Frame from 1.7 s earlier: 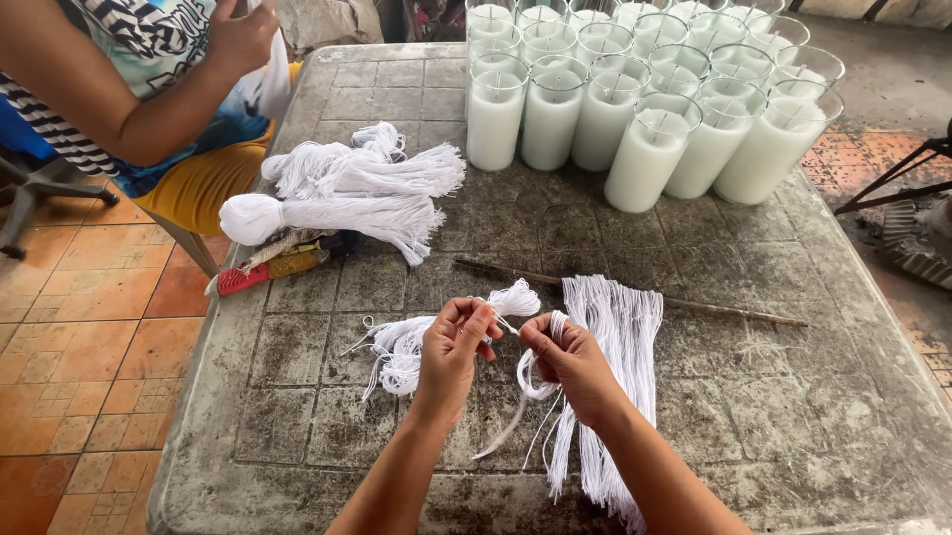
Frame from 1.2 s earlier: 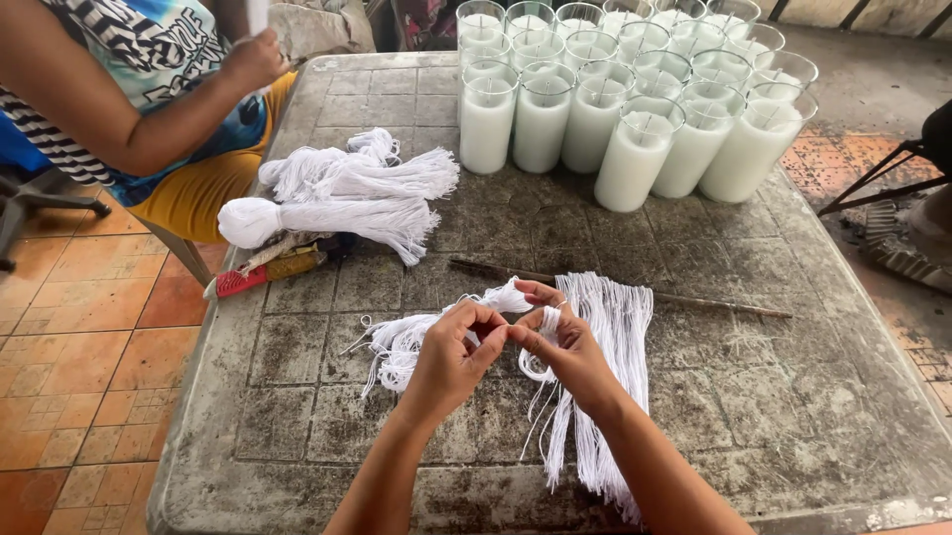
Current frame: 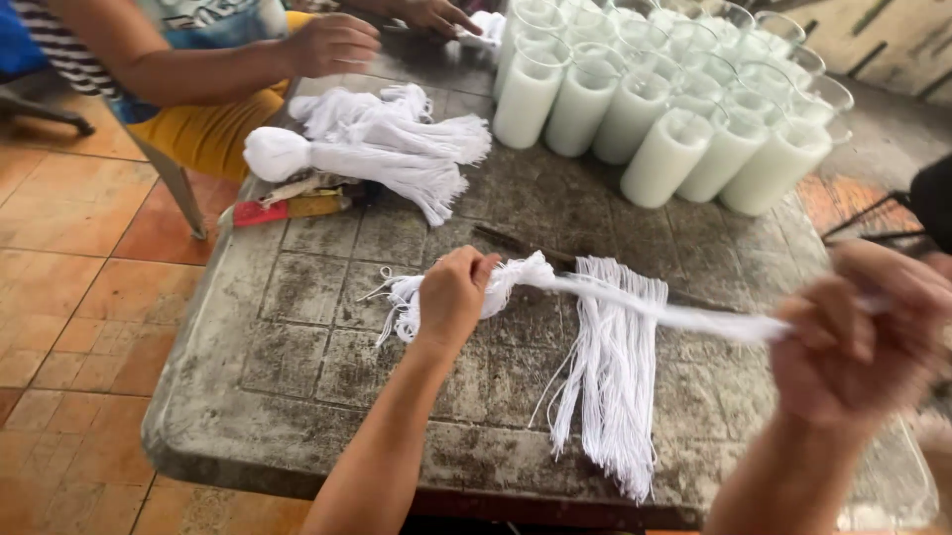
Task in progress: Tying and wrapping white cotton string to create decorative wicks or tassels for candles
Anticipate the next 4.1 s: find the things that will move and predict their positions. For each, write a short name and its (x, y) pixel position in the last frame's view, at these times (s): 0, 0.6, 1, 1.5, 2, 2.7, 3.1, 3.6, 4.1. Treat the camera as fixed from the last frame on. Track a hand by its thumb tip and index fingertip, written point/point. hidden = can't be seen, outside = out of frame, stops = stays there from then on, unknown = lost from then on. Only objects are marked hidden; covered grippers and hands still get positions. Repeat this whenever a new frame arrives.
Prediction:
small bunch of looped white strings: (714, 321) (589, 269) (584, 270) (603, 266) (583, 270) (579, 259) (568, 257) (696, 278) (649, 282)
tangled knotted bundle of white string: (446, 297) (455, 295) (452, 294) (449, 294) (441, 298) (433, 296) (436, 296) (427, 294) (430, 283)
left hand: (498, 263)/(483, 279) (511, 290)/(511, 276) (512, 288)/(512, 274) (510, 289)/(508, 275) (497, 292)/(498, 278) (497, 289)/(496, 277) (498, 289)/(498, 278) (478, 273)/(479, 256) (526, 336)/(542, 302)
right hand: (907, 286)/(914, 307) (555, 272)/(555, 265) (554, 280)/(554, 273) (567, 273)/(569, 269) (556, 287)/(558, 267) (556, 267)/(556, 262) (547, 274)/(555, 272) (746, 257)/(737, 260) (620, 232)/(620, 226)

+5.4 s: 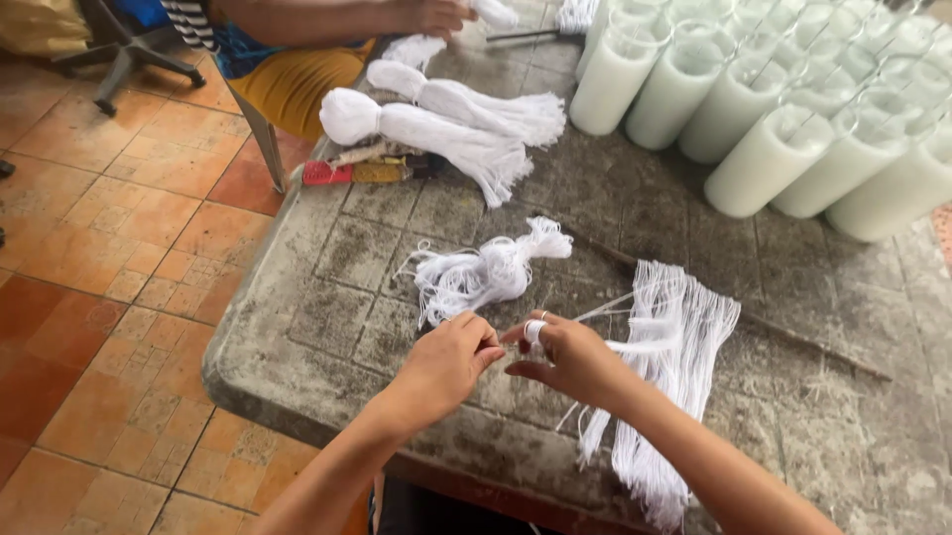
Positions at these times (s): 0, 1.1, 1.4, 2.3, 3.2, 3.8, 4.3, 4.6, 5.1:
small bunch of looped white strings: (558, 336) hidden hidden hidden outside outside outside outside outside
right hand: (509, 372)/(514, 344) outside unknown

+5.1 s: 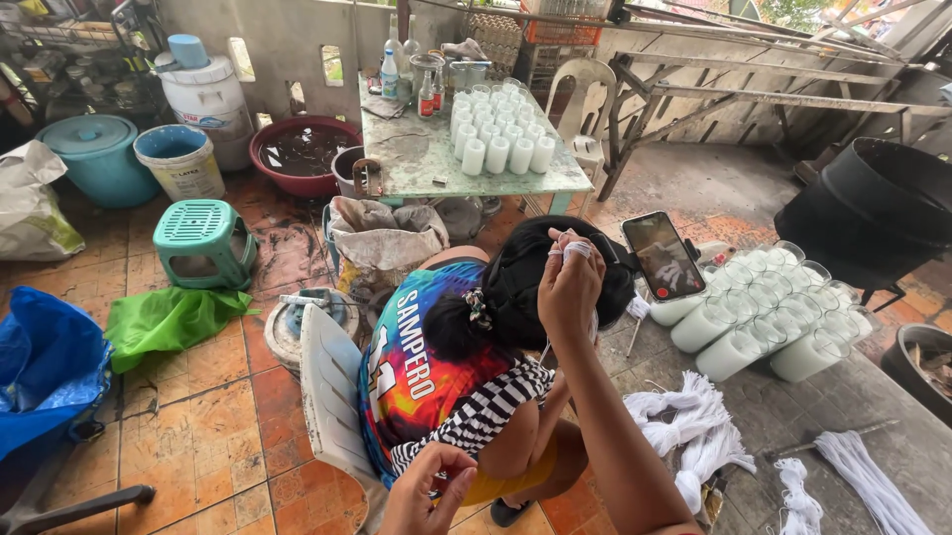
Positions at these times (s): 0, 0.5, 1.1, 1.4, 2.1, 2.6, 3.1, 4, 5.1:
small bunch of looped white strings: (576, 254) (583, 337) outside outside outside outside outside outside outside
left hand: (472, 468)/(473, 469) (485, 482)/(488, 485) outside outside outside outside outside outside (948, 533)/outside
right hand: (556, 248)/(558, 244) (576, 320)/(571, 322) outside outside outside outside outside outside outside

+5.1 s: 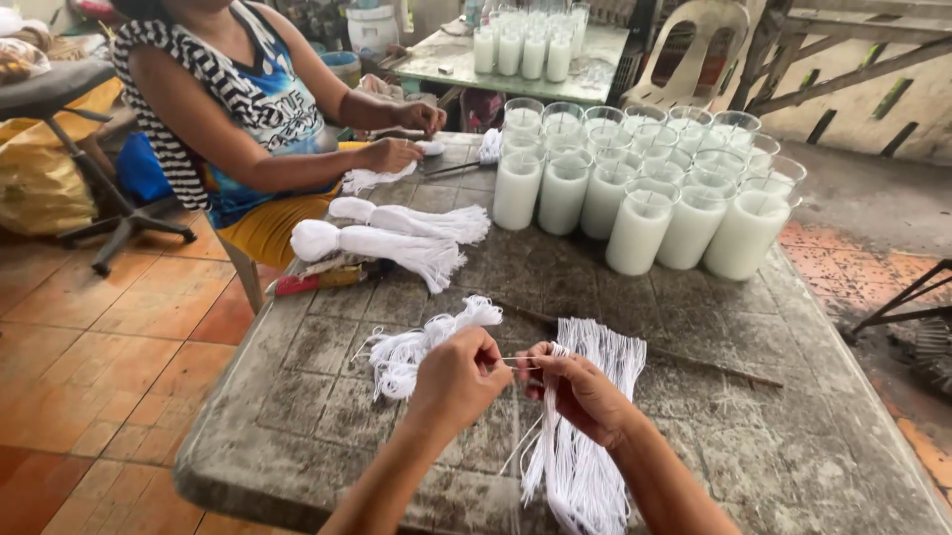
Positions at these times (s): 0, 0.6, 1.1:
small bunch of looped white strings: (553, 379) (561, 355) (600, 345)
left hand: (503, 370)/(494, 371) (528, 339)/(528, 343) (565, 376)/(564, 400)
right hand: (537, 362)/(539, 364) (537, 348)/(537, 372) (625, 300)/(592, 287)

